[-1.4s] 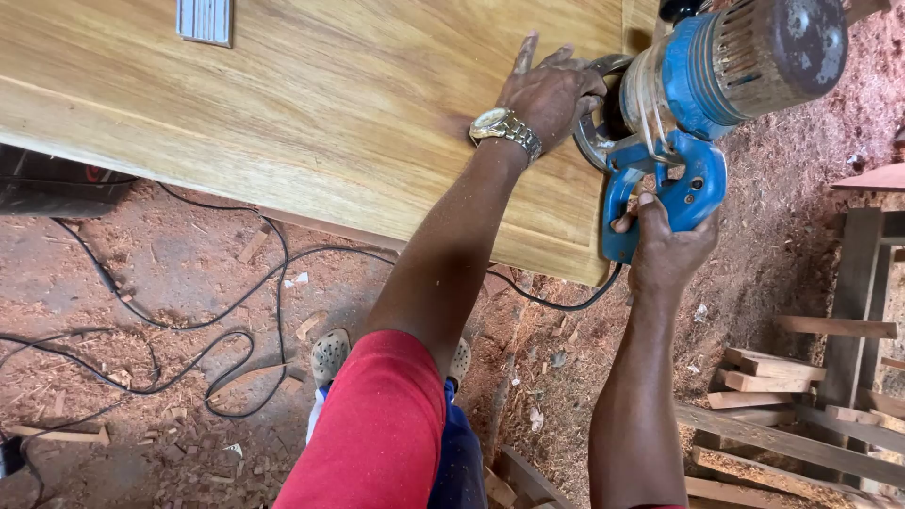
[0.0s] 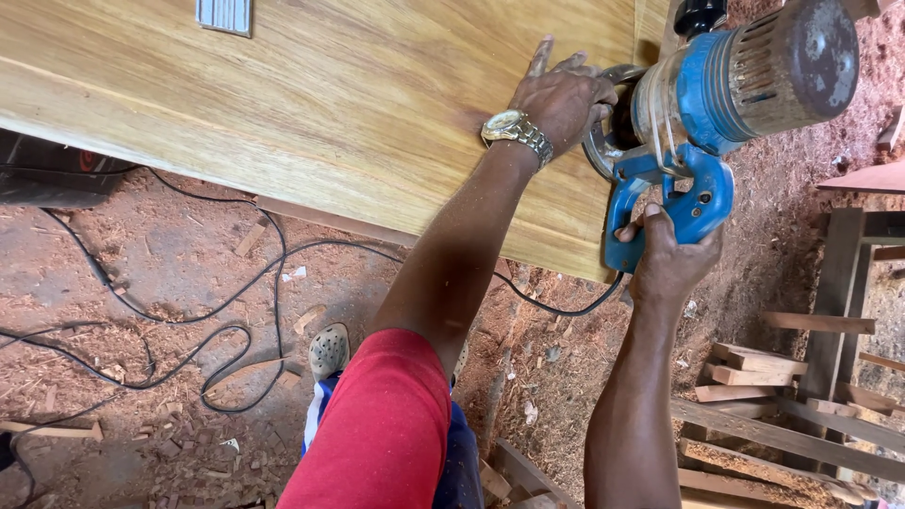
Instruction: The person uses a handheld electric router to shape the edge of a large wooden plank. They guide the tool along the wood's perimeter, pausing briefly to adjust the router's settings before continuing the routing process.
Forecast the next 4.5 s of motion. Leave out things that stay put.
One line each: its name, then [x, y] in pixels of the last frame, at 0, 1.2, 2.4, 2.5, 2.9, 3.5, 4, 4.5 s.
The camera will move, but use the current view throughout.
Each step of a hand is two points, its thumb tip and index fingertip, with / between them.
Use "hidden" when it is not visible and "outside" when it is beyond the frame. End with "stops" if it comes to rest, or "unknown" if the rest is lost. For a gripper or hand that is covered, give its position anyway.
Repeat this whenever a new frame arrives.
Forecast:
blue electric router: [707, 110] [694, 108] [687, 106] stops
left hand: [605, 112]/[611, 106] [595, 108]/[603, 96] [593, 108]/[600, 98] [594, 109]/[600, 99] stops
right hand: [655, 206]/[676, 196] [647, 204]/[675, 183] [640, 204]/[682, 181] [642, 203]/[684, 180] [643, 203]/[686, 180] [644, 204]/[679, 182] [640, 206]/[684, 184] [639, 207]/[672, 185]

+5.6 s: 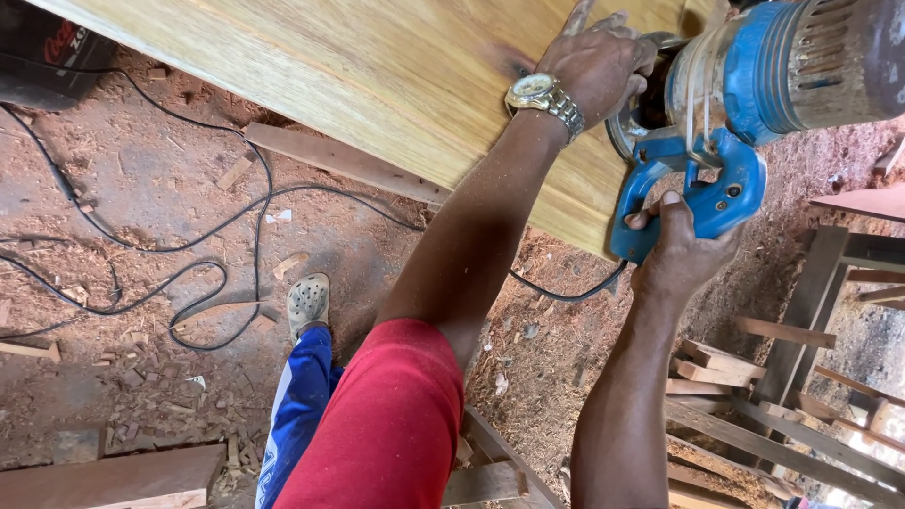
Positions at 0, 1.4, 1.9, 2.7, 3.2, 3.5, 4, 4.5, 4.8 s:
left hand: [641, 82]/[641, 68] [637, 82]/[633, 75] [635, 82]/[634, 73] [633, 87]/[634, 78] [631, 94]/[635, 80] [628, 90]/[629, 78] [629, 80]/[627, 76] stops

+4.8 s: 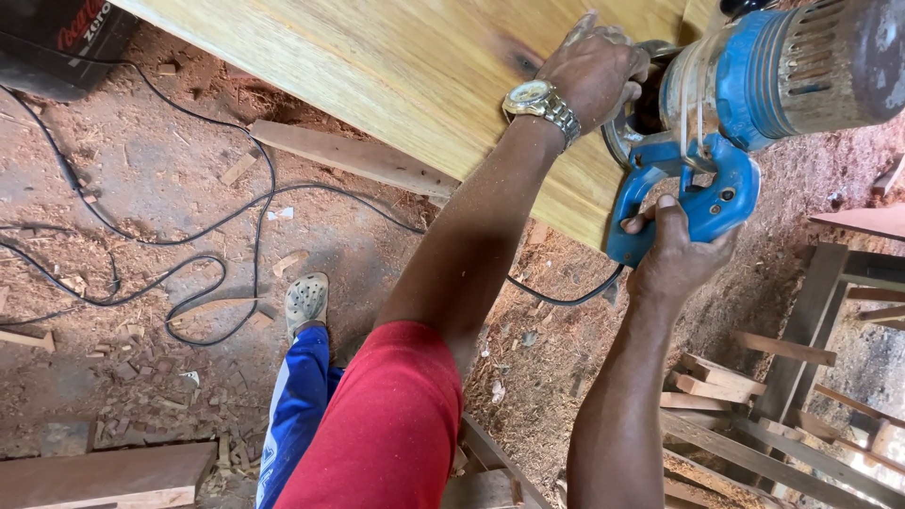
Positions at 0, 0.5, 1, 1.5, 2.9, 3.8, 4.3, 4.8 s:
right hand: [668, 198]/[708, 181] [666, 199]/[703, 181] [665, 202]/[705, 186] [663, 205]/[691, 196] [664, 198]/[700, 184] [662, 209]/[695, 196] [665, 203]/[704, 190] [665, 201]/[696, 190]

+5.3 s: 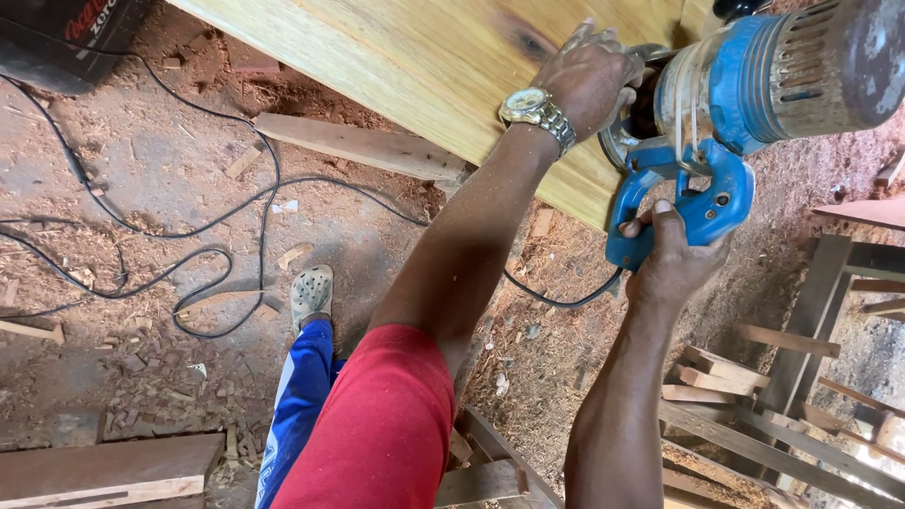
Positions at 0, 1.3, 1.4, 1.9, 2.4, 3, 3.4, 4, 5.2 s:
blue electric router: [728, 100] [719, 122] [720, 120] [722, 114] [723, 108] [724, 99] [725, 93] [726, 86] [775, 121]
left hand: [627, 91]/[632, 86] [629, 112]/[629, 101] [628, 110]/[629, 97] [624, 100]/[629, 98] [622, 98]/[630, 93] [623, 91]/[630, 75] [617, 84]/[627, 74] [628, 83]/[631, 65] [607, 70]/[632, 41]
right hand: [664, 203]/[701, 187] [653, 215]/[674, 208] [656, 214]/[674, 207] [656, 211]/[677, 204] [659, 206]/[676, 201] [662, 200]/[683, 192] [663, 197]/[681, 192] [664, 192]/[686, 184] [693, 214]/[724, 202]

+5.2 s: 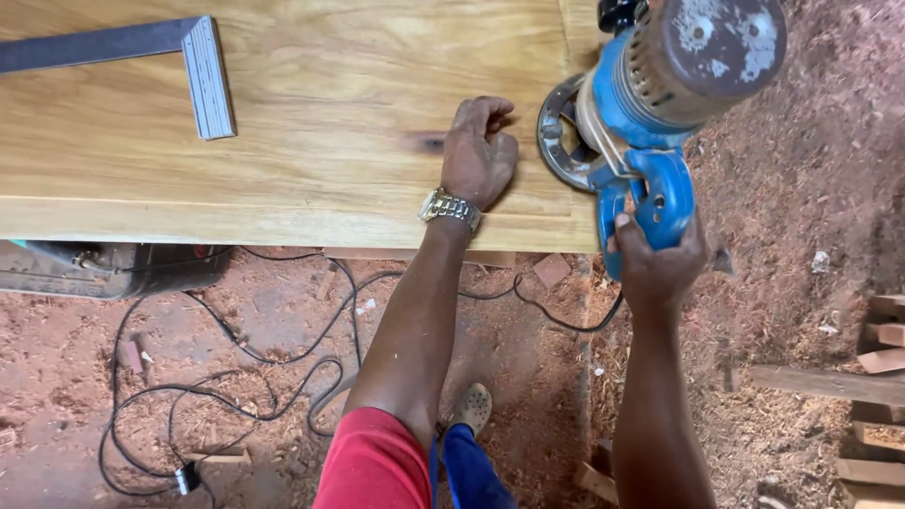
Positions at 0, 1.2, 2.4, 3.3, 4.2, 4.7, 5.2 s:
blue electric router: [651, 110] [618, 132] [610, 136] [610, 137] [605, 135] stops
left hand: [502, 136]/[508, 108] [527, 146]/[539, 130] [535, 143]/[537, 133] stops
right hand: [625, 214]/[648, 192] [593, 217]/[609, 209] [580, 225]/[597, 212] [580, 226]/[595, 217] [580, 223]/[601, 206] stops

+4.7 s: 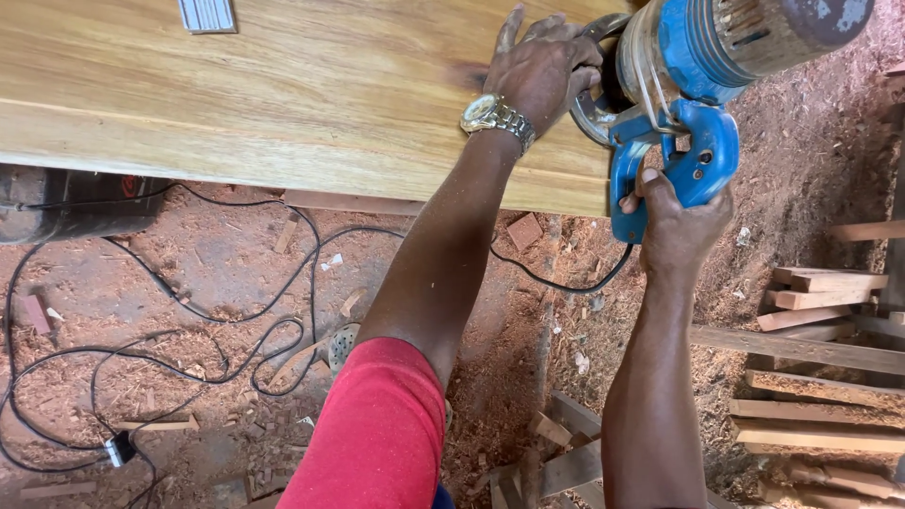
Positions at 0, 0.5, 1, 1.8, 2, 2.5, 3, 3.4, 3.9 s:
right hand: [652, 171]/[680, 153] [650, 170]/[678, 150] [649, 174]/[674, 156] [648, 176]/[669, 162] [646, 181]/[666, 167] [643, 187]/[666, 173] [640, 184]/[663, 169] [641, 182]/[664, 168] [639, 174]/[664, 158]

